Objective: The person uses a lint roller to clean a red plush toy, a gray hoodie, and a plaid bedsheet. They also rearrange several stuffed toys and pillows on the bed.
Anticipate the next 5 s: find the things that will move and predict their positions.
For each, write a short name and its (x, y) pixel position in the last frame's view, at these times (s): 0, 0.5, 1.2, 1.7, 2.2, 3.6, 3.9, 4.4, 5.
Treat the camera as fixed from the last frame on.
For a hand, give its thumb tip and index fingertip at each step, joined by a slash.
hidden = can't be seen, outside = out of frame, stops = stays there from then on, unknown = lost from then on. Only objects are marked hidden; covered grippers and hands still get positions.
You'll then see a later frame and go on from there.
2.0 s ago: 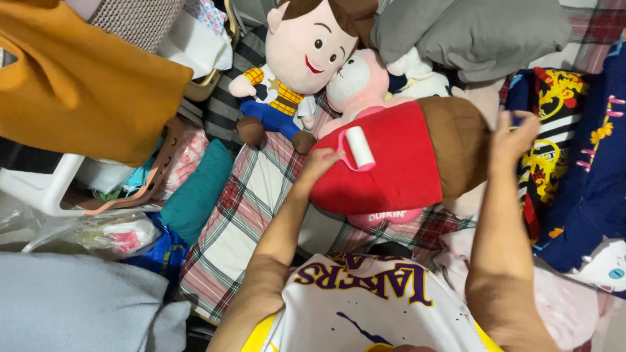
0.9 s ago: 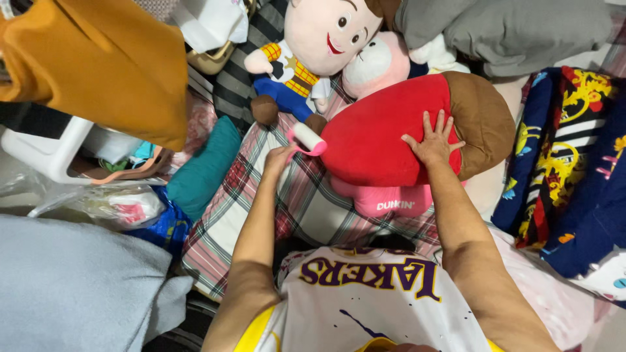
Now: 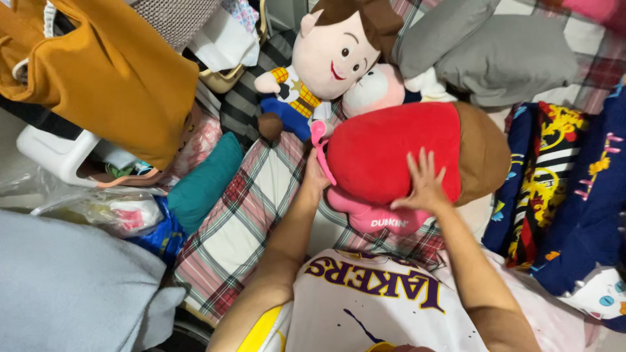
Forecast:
pink lint roller: (320, 145) (335, 102) (368, 85) (424, 45) (435, 117) (472, 131) (383, 154) (422, 167) (496, 140)
red and brown coffee plush: (416, 154) (454, 98) (408, 79) (428, 60) (473, 93) (463, 172) (459, 172) (453, 172) (543, 158)
left hand: (324, 140)/(339, 149) (324, 102)/(350, 110) (358, 105)/(354, 106) (408, 69)/(396, 67) (413, 125)/(402, 116) (468, 126)/(455, 133) (373, 144)/(366, 153) (410, 173)/(401, 174) (486, 156)/(488, 145)
right hand: (394, 204)/(412, 153) (489, 97)/(501, 79) (451, 80)/(453, 66) (442, 89)/(455, 66) (495, 117)/(480, 104) (446, 185)/(464, 183) (453, 186)/(463, 184) (453, 185)/(459, 183) (541, 192)/(556, 177)

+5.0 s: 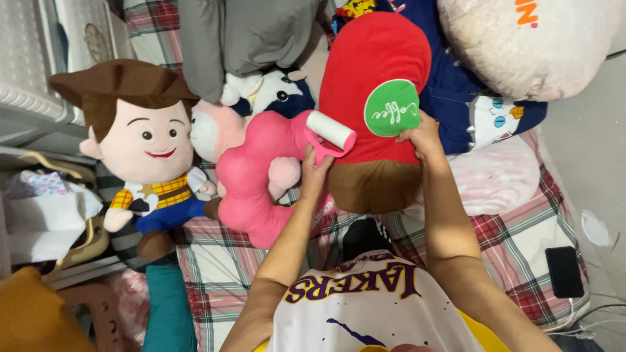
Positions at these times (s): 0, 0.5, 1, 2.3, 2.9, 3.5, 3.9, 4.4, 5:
pink lint roller: (329, 135) (383, 112) (422, 162) (405, 109) outside outside outside outside outside
red and brown coffee plush: (376, 112) (399, 123) (427, 96) (509, 138) hidden hidden hidden hidden hidden
left hand: (334, 154)/(328, 142) (380, 127)/(379, 116) (408, 174)/(412, 157) (400, 130)/(397, 127) outside outside outside outside outside
right hand: (400, 138)/(399, 116) (407, 139)/(417, 112) (448, 169)/(454, 144) (434, 133)/(467, 123) outside outside outside outside outside

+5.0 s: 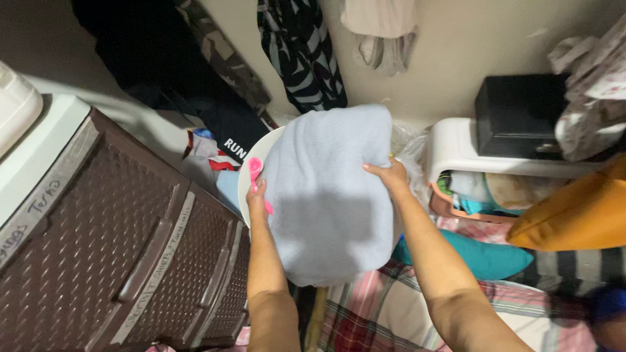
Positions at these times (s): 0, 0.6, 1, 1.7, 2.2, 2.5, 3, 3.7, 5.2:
pink lint roller: (257, 178) (299, 202) (504, 315) outside outside outside outside outside outside
folded gray-blue fleece hoodie: (328, 196) (467, 279) outside outside outside outside outside outside outside
left hand: (261, 184)/(255, 176) (320, 233)/(327, 205) (488, 320)/(490, 306) (534, 351)/(525, 350) outside/(514, 350) outside outside outside outside
right hand: (362, 168)/(370, 161) (505, 294)/(512, 254) outside outside outside outside outside outside outside

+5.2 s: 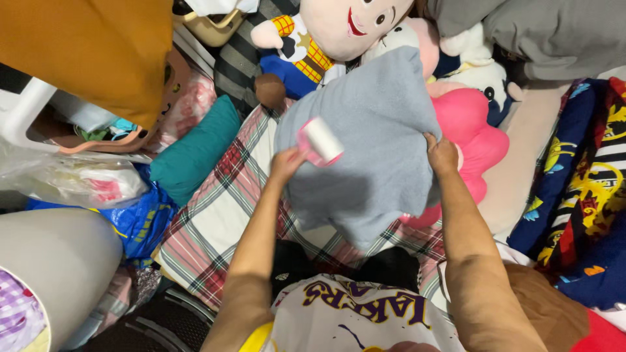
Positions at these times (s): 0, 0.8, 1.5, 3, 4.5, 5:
pink lint roller: (319, 143) (368, 90) (296, 118) (347, 172) (267, 235) (397, 107)
folded gray-blue fleece hoodie: (360, 147) (351, 155) (359, 153) (343, 146) (366, 150) (371, 153)
left hand: (309, 156)/(308, 154) (360, 96)/(357, 109) (284, 128)/(288, 130) (338, 182)/(333, 180) (264, 229)/(252, 239) (381, 115)/(372, 120)
right hand: (426, 134)/(434, 141) (416, 120)/(438, 107) (406, 96)/(411, 93) (391, 143)/(404, 131) (441, 159)/(431, 148) (427, 125)/(443, 124)

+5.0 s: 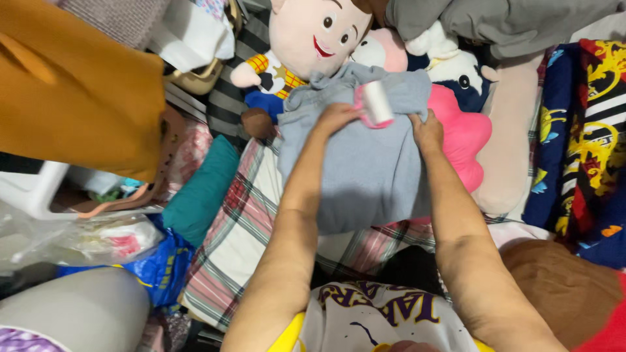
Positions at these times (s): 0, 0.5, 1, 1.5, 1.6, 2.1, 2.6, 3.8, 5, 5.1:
pink lint roller: (373, 105) (397, 117) (390, 128) (301, 179) (324, 168) (312, 190) (324, 192) (338, 127) (348, 92) (322, 70)
folded gray-blue fleece hoodie: (360, 152) (360, 155) (360, 149) (362, 144) (359, 141) (360, 136) (364, 133) (356, 154) (358, 162) (351, 160)
left hand: (358, 115)/(353, 121) (373, 120)/(362, 120) (368, 140)/(361, 142) (291, 188)/(288, 197) (322, 180)/(316, 182) (308, 196)/(299, 203) (321, 200)/(314, 199) (332, 133)/(330, 137) (337, 100)/(324, 91) (312, 81)/(294, 80)
right hand: (407, 115)/(424, 112) (420, 110)/(423, 114) (423, 107)/(426, 111) (428, 139)/(449, 127) (412, 169)/(435, 154) (412, 159)/(419, 151) (419, 150)/(428, 145) (398, 138)/(410, 115) (405, 205)/(415, 197) (407, 203)/(423, 192)

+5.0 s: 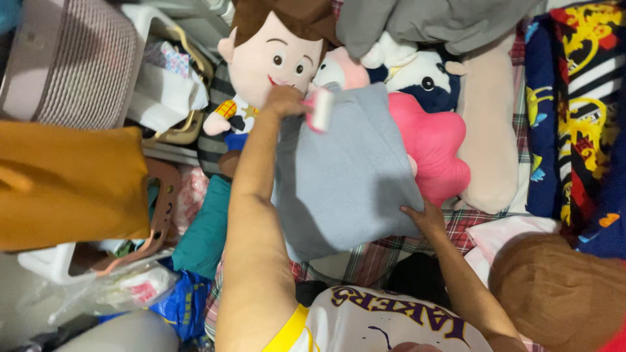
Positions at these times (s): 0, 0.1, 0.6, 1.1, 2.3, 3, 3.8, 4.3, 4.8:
pink lint roller: (318, 110) (292, 94) (307, 160) (314, 170) (286, 247) (270, 261) stops
folded gray-blue fleece hoodie: (347, 174) (338, 172) (327, 151) (321, 149) (292, 170) (308, 171) outside outside outside
left hand: (314, 118)/(301, 111) (285, 104)/(269, 106) (291, 164)/(284, 170) (286, 179)/(293, 187) (250, 262)/(249, 271) (287, 215)/(291, 215) (553, 237)/(574, 213) outside (462, 142)/(456, 131)
right hand: (402, 210)/(412, 200) (403, 209)/(418, 194) (359, 141)/(362, 120) (312, 165)/(312, 145) (315, 180)/(309, 164) (359, 153)/(379, 139) outside outside outside

